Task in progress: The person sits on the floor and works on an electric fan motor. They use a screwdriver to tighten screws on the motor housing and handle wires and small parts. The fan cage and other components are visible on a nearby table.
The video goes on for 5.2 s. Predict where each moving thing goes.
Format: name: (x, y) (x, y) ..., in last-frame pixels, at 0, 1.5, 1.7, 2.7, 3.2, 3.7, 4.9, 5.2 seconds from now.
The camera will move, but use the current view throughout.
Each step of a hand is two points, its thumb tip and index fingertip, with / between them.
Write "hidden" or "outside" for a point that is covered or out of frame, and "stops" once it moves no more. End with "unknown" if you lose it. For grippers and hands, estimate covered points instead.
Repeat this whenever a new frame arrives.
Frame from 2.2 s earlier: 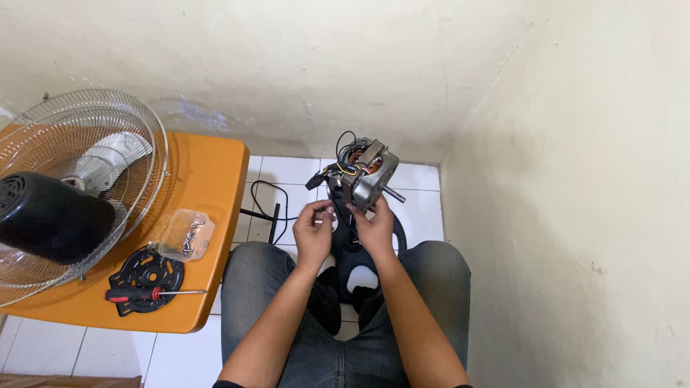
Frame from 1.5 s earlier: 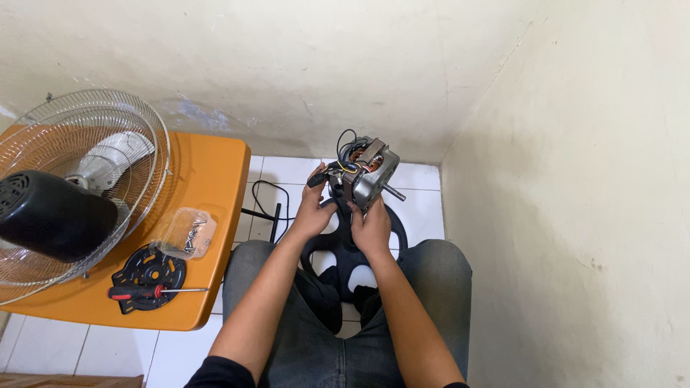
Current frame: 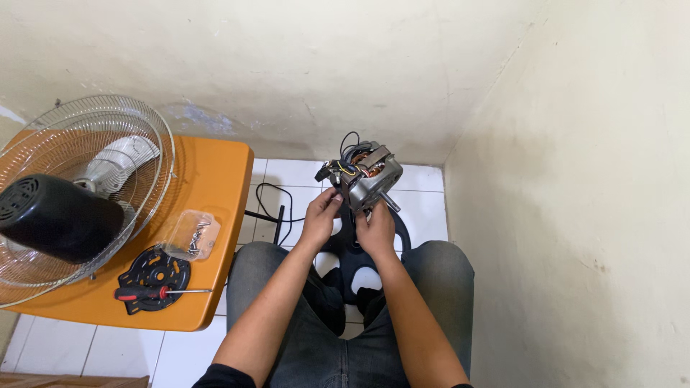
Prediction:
small metal screw: hidden hidden hidden hidden hidden hidden (215, 233) (262, 243)
left hand: (340, 196)/(345, 190) (347, 227)/(352, 215) (350, 230)/(354, 219) (247, 242)/(249, 232) (197, 262)/(196, 254) (196, 246)/(203, 234) (213, 240)/(203, 233) (265, 245)/(254, 239)
right hand: (357, 208)/(365, 198) (367, 215)/(373, 208) (370, 214)/(374, 206) (307, 262)/(318, 267) (220, 252)/(202, 230) (214, 246)/(215, 234) (229, 233)/(225, 228) (275, 237)/(270, 239)

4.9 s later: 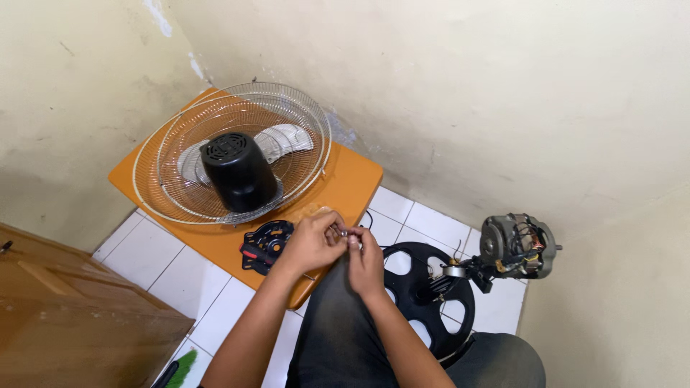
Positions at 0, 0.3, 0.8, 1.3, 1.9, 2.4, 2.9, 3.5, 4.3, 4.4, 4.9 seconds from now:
electric fan motor: (517, 246) (517, 246) (517, 246) (510, 245) (503, 241) stops
small metal screw: (345, 234) (378, 259) (463, 292) (479, 284) hidden hidden hidden hidden hidden hidden hidden
left hand: (347, 240)/(340, 231) (388, 265)/(381, 255) (473, 301)/(476, 288) (482, 291)/(482, 278) (455, 263)/(455, 254) stops
right hand: (352, 238)/(348, 231) (386, 259)/(379, 257) (468, 294)/(463, 291) (486, 282)/(485, 273) (473, 278)/(479, 272) stops

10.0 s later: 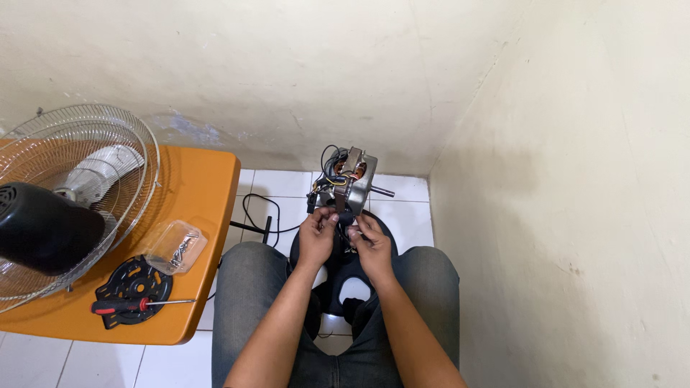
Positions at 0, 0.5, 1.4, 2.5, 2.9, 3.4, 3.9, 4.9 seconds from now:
red and black screwdriver: (138, 304) (138, 304) (139, 301) (243, 270) (380, 233) (393, 228) (388, 225) (390, 223)
left hand: (335, 218)/(336, 212) (327, 227)/(330, 222) (140, 306)/(142, 289) (251, 284)/(242, 262) (319, 232)/(318, 220) (320, 221)/(323, 216) stops
right hand: (351, 232)/(353, 216) (357, 227)/(356, 231) (184, 304)/(184, 286) (261, 284)/(256, 272) (393, 247)/(393, 233) (404, 241)/(403, 225) (401, 235)/(399, 219) (416, 217)/(414, 221)

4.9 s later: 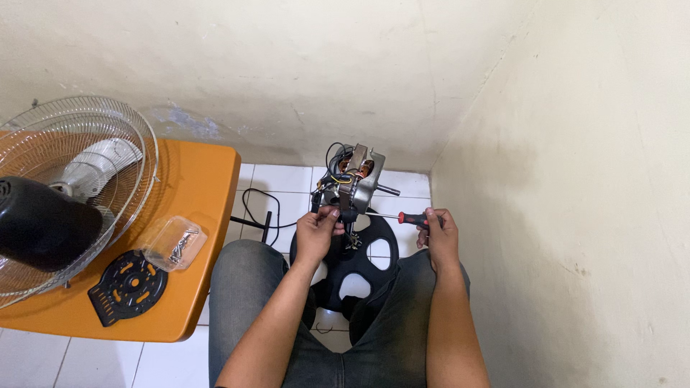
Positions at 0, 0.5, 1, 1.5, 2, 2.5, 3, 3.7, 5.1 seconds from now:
right hand: (429, 212)/(426, 216) (426, 213)/(426, 209) (424, 213)/(426, 208) (425, 212)/(427, 207) (425, 216)/(440, 200) (425, 208)/(436, 204) (439, 210)/(436, 199) (435, 210)/(433, 205) (427, 211)/(434, 208)

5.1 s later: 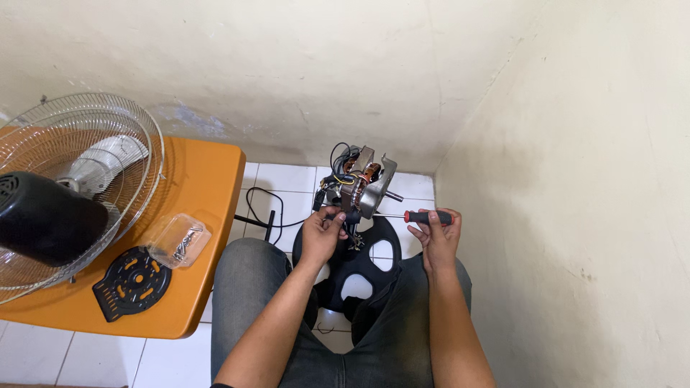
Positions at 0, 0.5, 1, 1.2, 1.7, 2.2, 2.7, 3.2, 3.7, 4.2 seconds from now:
red and black screwdriver: (408, 217) (407, 216) (407, 218) (408, 216) (408, 214) (408, 216) (407, 220) (422, 221) (403, 247) (337, 261)
left hand: (343, 215)/(342, 211) (342, 215)/(343, 212) (343, 216)/(342, 212) (343, 217)/(342, 212) (342, 218)/(341, 213) (343, 217)/(342, 214) (344, 218)/(341, 214) (335, 215)/(333, 222) (360, 254)/(359, 256) (340, 270)/(341, 253)
right hand: (432, 212)/(439, 210) (430, 211)/(439, 211) (432, 212)/(438, 214) (433, 220)/(445, 209) (427, 215)/(441, 204) (426, 215)/(440, 207) (425, 213)/(424, 218) (444, 220)/(451, 219) (434, 233)/(434, 227) (369, 257)/(349, 261)

